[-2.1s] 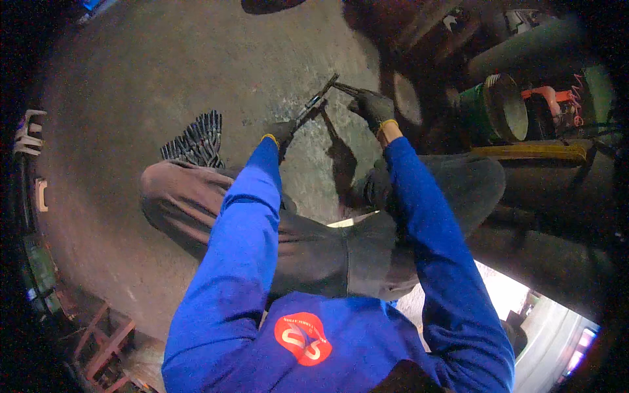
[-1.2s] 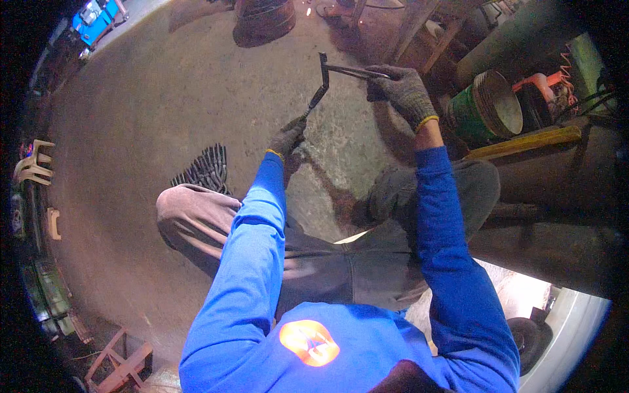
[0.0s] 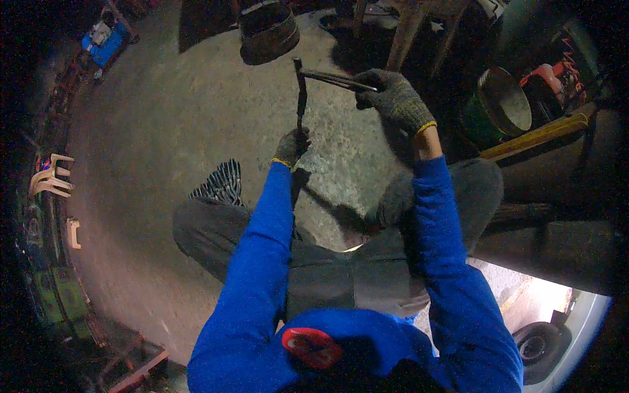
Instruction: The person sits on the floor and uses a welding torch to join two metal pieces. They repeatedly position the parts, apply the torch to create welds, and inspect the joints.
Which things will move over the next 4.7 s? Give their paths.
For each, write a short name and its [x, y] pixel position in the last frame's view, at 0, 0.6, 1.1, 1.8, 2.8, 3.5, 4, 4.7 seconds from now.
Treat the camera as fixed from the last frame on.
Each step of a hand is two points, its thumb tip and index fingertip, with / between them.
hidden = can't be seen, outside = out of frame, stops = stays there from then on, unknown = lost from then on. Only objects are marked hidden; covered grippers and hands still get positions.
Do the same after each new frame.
small metal chipping hammer: [332, 80] [349, 127] [328, 138] [334, 133] [328, 133] [328, 133] [325, 157] [322, 148]
bent steel rod with welded socket: [300, 120] [304, 151] [300, 150] [305, 149] [304, 152] [303, 154] [306, 155] [304, 167]
left hand: [303, 133]/[307, 129] [292, 151]/[283, 150] [296, 148]/[287, 147] [300, 145]/[291, 141] [297, 148]/[300, 141] [297, 156]/[297, 144] [293, 160]/[291, 156] [301, 174]/[288, 165]
right hand: [360, 92]/[357, 84] [354, 151]/[354, 149] [334, 152]/[344, 142] [331, 150]/[340, 141] [325, 151]/[332, 150] [325, 156]/[334, 148] [323, 169]/[329, 164] [323, 170]/[329, 163]

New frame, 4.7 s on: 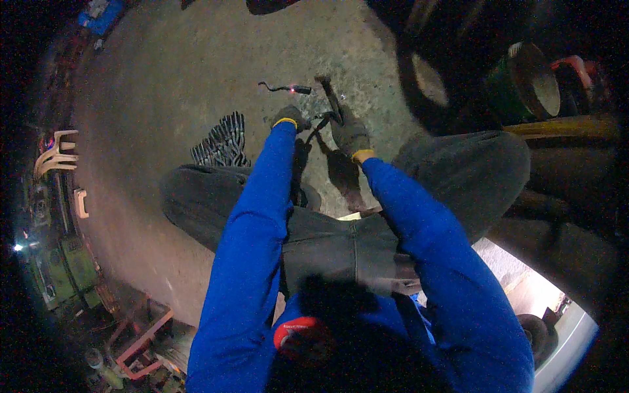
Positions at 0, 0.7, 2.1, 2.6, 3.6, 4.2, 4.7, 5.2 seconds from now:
small metal chipping hammer: [332, 99] [330, 99] [336, 121] [330, 119] [340, 94] [338, 118] [336, 115] [351, 93]
left hand: [309, 126]/[296, 116] [302, 116]/[300, 115] [306, 112]/[305, 112] [305, 110]/[302, 108] [310, 108]/[307, 104] [309, 108]/[308, 103] [309, 112]/[310, 107] [310, 113]/[312, 109]
right hand: [332, 122]/[339, 116] [335, 126]/[343, 117] [338, 133]/[347, 125] [339, 133]/[345, 124] [338, 115]/[346, 112] [338, 129]/[349, 122] [336, 127]/[347, 126] [344, 116]/[351, 109]

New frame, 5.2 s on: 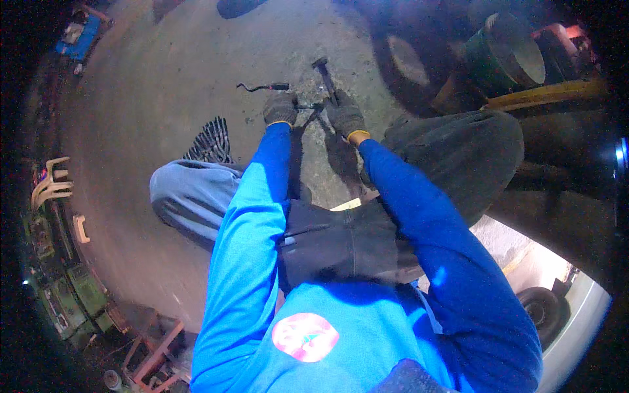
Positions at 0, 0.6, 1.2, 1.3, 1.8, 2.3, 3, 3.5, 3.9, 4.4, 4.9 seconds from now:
small metal chipping hammer: [327, 82] [320, 108] [322, 84] [326, 79] [321, 100] [324, 118] [309, 96] [322, 100] [324, 108] [334, 123] [346, 95]
bent steel rod with welded socket: [304, 107] [297, 106] [296, 116] [300, 115] [303, 113] [304, 109] [299, 116] [305, 114] [306, 114] [310, 117] [248, 33]
left hand: [289, 107]/[291, 103] [295, 109]/[288, 105] [293, 122]/[286, 118] [297, 119]/[288, 117] [299, 117]/[290, 114] [307, 111]/[294, 105] [301, 121]/[290, 113] [301, 123]/[290, 113] [297, 123]/[289, 113] [302, 125]/[293, 116] [244, 45]/[239, 54]
right hand: [323, 106]/[330, 98] [323, 121]/[333, 115] [317, 103]/[328, 102] [320, 102]/[329, 99] [322, 120]/[331, 116] [328, 129]/[336, 122] [313, 118]/[323, 110] [322, 121]/[330, 116] [322, 128]/[329, 121] [331, 136]/[342, 129] [342, 110]/[348, 109]

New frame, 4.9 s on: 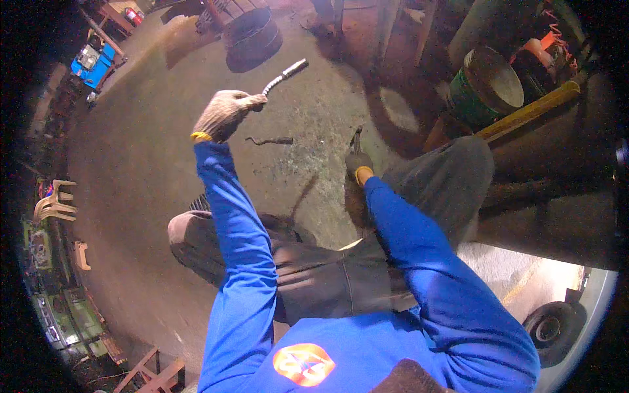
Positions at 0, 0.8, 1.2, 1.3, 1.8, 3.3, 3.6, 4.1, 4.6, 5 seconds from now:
small metal chipping hammer: [356, 142] [355, 142] [356, 145] [357, 145] [369, 145] [353, 156] [354, 152] [352, 135] [400, 59] [474, 78]
bent steel rod with welded socket: [275, 82] [316, 61] [321, 69] [321, 75] [316, 67] [266, 43] [261, 49] [259, 58] [280, 172] hidden
left hand: [272, 93]/[265, 100] [266, 95]/[259, 100] [272, 106]/[266, 105] [268, 118]/[266, 107] [244, 99]/[251, 84] [193, 56]/[192, 63] [184, 65]/[182, 74] [216, 82]/[217, 79] [273, 190]/[269, 184] [260, 201]/[255, 201]
right hand: [352, 157]/[357, 156] [350, 157]/[355, 161] [350, 161]/[356, 161] [352, 162]/[357, 164] [352, 167]/[359, 167] [349, 170]/[357, 172] [350, 168]/[359, 169] [341, 151]/[343, 144] [418, 65]/[415, 56] [522, 54]/[526, 50]

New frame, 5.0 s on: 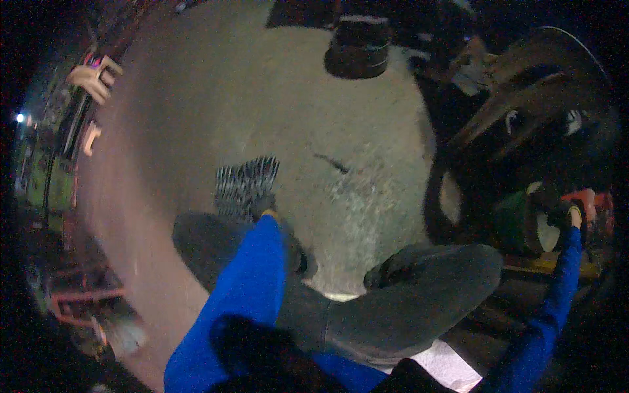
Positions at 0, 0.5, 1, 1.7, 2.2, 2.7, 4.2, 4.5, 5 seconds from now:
small metal chipping hammer: [520, 198] [555, 242] [555, 227] hidden hidden [557, 194] [413, 148] [413, 145] [418, 140]
bent steel rod with welded socket: [331, 162] [331, 162] [331, 162] [331, 162] [314, 160] [339, 173] [361, 170] [363, 166] [364, 162]
left hand: [280, 205]/[274, 203] [275, 202]/[264, 202] [282, 198]/[272, 198] [292, 149]/[287, 147] [298, 157]/[295, 152] [331, 172]/[326, 170] [348, 180]/[350, 177] [342, 172]/[349, 172] [352, 166]/[361, 171]
right hand: [567, 195]/[571, 192] [573, 213]/[577, 213] [570, 219]/[573, 220] [545, 200]/[548, 199] [551, 193]/[554, 192] [569, 190]/[571, 189] [437, 155]/[436, 159] [432, 160]/[429, 150] [443, 164]/[440, 149]

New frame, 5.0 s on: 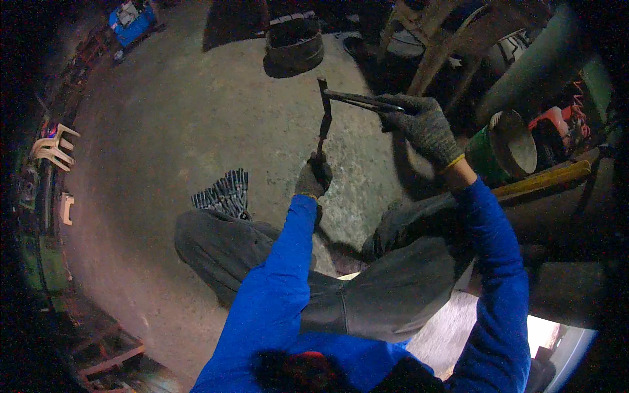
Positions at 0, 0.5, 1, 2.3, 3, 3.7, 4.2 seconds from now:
small metal chipping hammer: [356, 100] [364, 100] [366, 102] [366, 99] [360, 105] [352, 130] [356, 117]
right hand: [387, 113]/[381, 102] [395, 117]/[389, 103] [395, 119]/[389, 103] [398, 109]/[393, 98] [390, 113]/[386, 107] [378, 148]/[379, 145] [372, 140]/[371, 140]

